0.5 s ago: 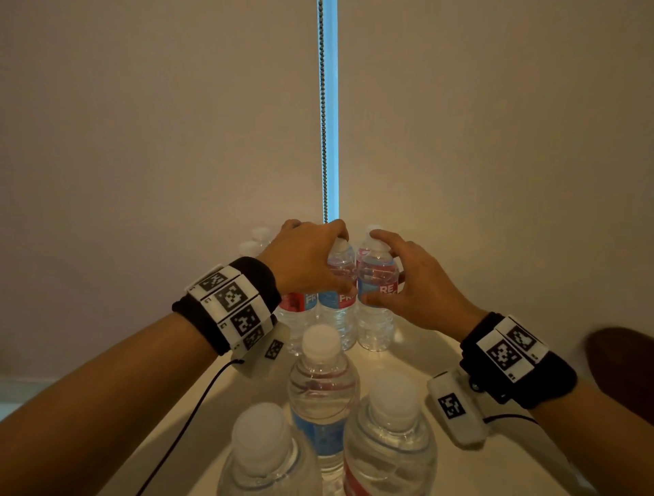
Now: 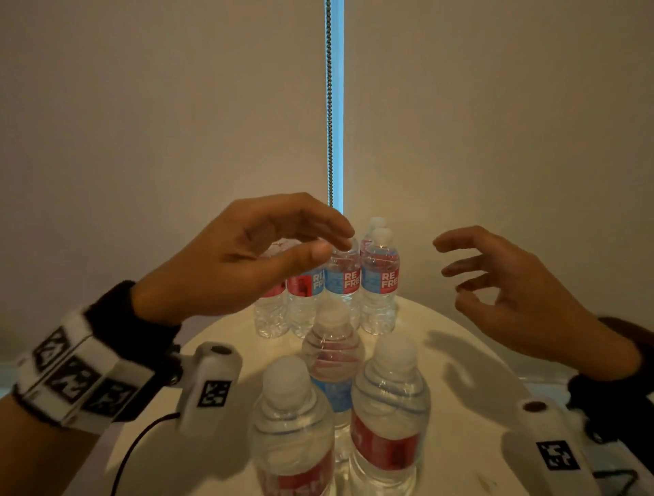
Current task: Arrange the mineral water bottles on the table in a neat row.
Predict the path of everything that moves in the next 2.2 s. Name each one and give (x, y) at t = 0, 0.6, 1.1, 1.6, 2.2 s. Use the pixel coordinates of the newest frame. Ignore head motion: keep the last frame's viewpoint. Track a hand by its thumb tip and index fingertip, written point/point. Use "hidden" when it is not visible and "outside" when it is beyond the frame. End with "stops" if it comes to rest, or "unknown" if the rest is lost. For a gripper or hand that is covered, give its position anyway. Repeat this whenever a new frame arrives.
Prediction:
clear water bottle with blue and red label: (333, 368) (333, 379) (274, 319) (250, 308) (257, 310)
clear water bottle with red and blue label: (389, 421) (384, 424) (369, 345) (311, 304) (302, 304)
left hand: (335, 248)/(350, 231) (332, 356)/(366, 312) (285, 284)/(294, 254) (263, 268)/(262, 245) (272, 270)/(269, 247)
right hand: (452, 294)/(434, 249) outside/(372, 355) (348, 356)/(346, 262) (290, 312)/(286, 250) (282, 306)/(280, 245)

